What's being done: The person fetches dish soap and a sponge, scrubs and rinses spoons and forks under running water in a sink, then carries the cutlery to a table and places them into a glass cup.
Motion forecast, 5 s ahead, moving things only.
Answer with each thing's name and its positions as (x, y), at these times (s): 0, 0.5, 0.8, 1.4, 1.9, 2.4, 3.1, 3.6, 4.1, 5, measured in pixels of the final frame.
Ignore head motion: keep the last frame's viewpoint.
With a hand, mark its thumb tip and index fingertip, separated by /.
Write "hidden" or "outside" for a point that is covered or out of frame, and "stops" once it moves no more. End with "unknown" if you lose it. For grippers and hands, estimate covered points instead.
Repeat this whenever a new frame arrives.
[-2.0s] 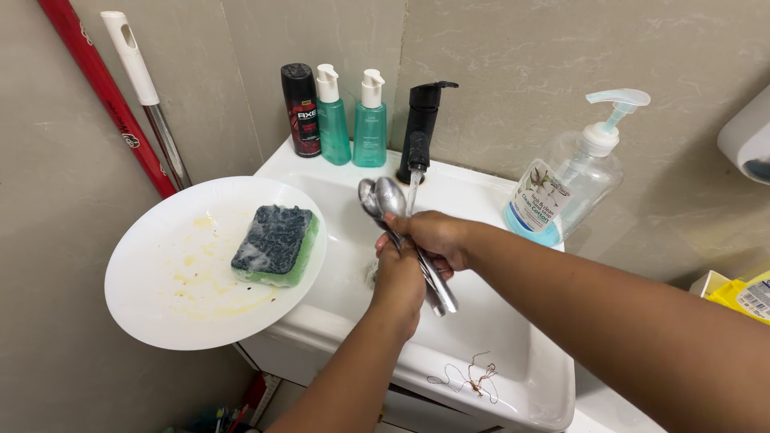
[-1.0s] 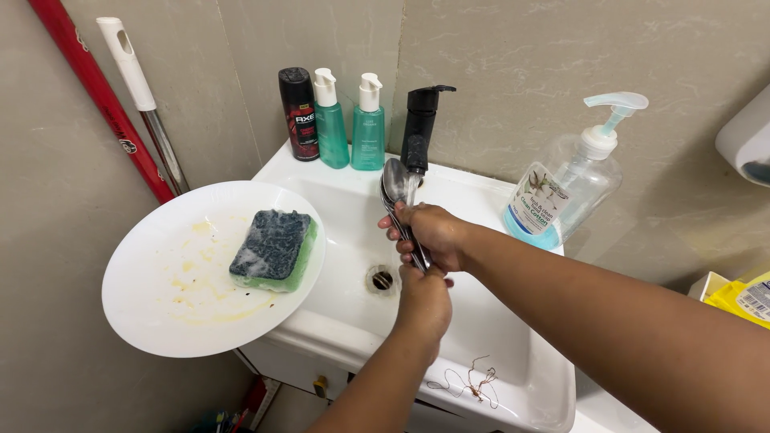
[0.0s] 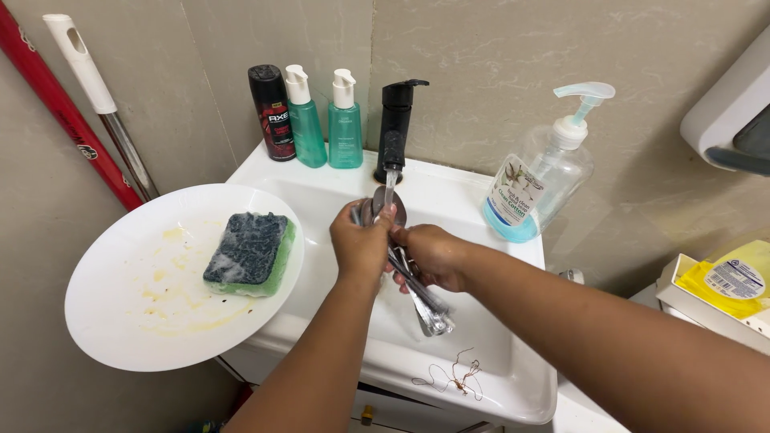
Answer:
bunch of metal spoons and forks: (405, 265) (409, 272) (412, 278) (412, 279) (413, 281) (416, 285) (409, 277) (410, 272) (412, 274) (408, 282)
left hand: (389, 208)/(384, 207) (387, 218)/(379, 217) (390, 225)/(384, 226) (383, 217)/(377, 235) (386, 220)/(382, 225) (384, 232)/(387, 224) (386, 235)/(379, 240) (375, 233)/(380, 238) (365, 224)/(373, 245) (376, 238)/(375, 237)
right hand: (395, 227)/(389, 255) (398, 232)/(390, 262) (395, 244)/(390, 269) (389, 242)/(389, 274) (389, 246)/(393, 276) (392, 253)/(394, 278) (385, 256)/(390, 276) (388, 248)/(389, 268) (386, 252)/(388, 268) (386, 258)/(388, 272)

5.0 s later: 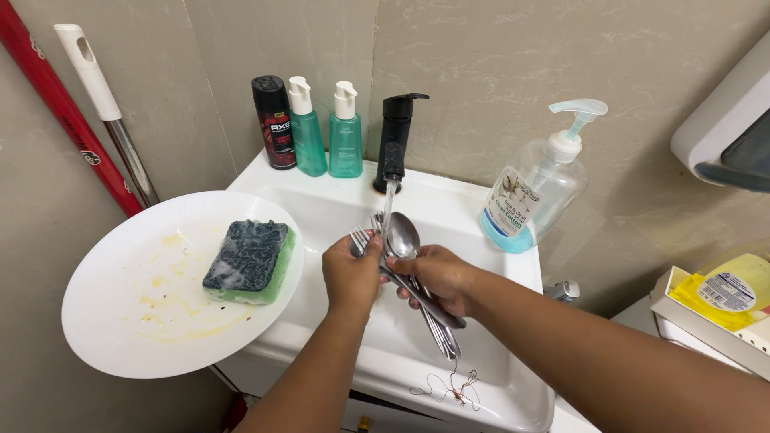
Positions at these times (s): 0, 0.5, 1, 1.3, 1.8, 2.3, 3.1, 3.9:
bunch of metal spoons and forks: (414, 281) (419, 282) (421, 278) (413, 282) (397, 254) (409, 258) (484, 232) (533, 121)
black faucet lever: (402, 102) (402, 102) (402, 102) (402, 102) hidden hidden (424, 87) (419, 100)
left hand: (382, 237)/(381, 235) (382, 234)/(391, 254) (378, 227)/(388, 244) (380, 209)/(405, 231) (372, 212)/(395, 232) (409, 261)/(402, 263) (390, 124)/(418, 96) (420, 251)/(425, 232)
right hand: (392, 257)/(393, 271) (390, 254)/(396, 271) (388, 248)/(395, 270) (381, 251)/(390, 274) (374, 225)/(368, 247) (387, 241)/(384, 251) (460, 225)/(461, 233) (497, 111)/(483, 160)

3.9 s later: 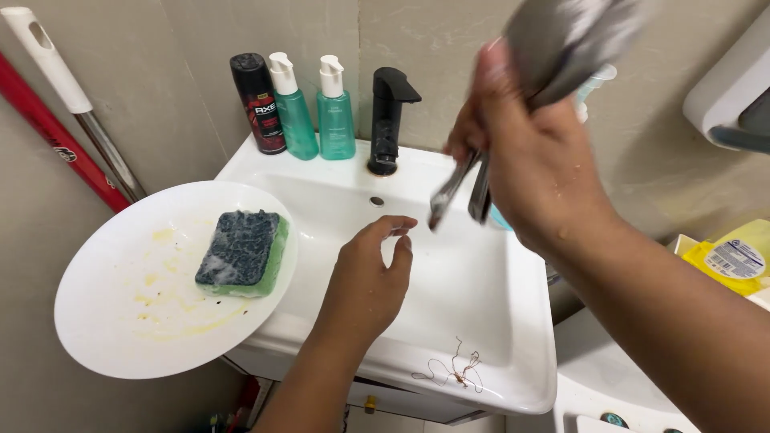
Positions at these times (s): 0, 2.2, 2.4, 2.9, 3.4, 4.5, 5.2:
bunch of metal spoons and forks: (520, 102) outside outside outside hidden hidden hidden
left hand: (410, 244)/(415, 223) outside outside outside unknown
right hand: (480, 93)/(469, 147) outside outside outside unknown

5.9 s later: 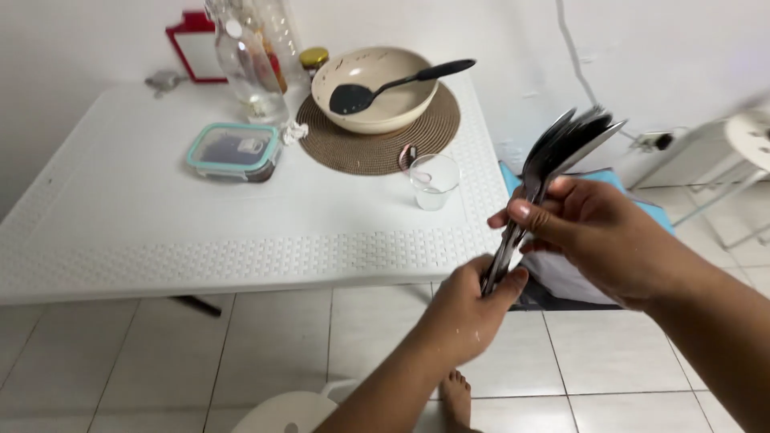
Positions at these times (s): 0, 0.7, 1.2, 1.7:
bunch of metal spoons and forks: (531, 202) (463, 154) (465, 171) (455, 170)
left hand: (526, 272)/(504, 298) (472, 211)/(418, 190) (479, 217)/(424, 191) (473, 217)/(415, 186)
right hand: (513, 203)/(515, 225) (452, 153)/(459, 157) (457, 173)/(459, 171) (461, 185)/(462, 178)

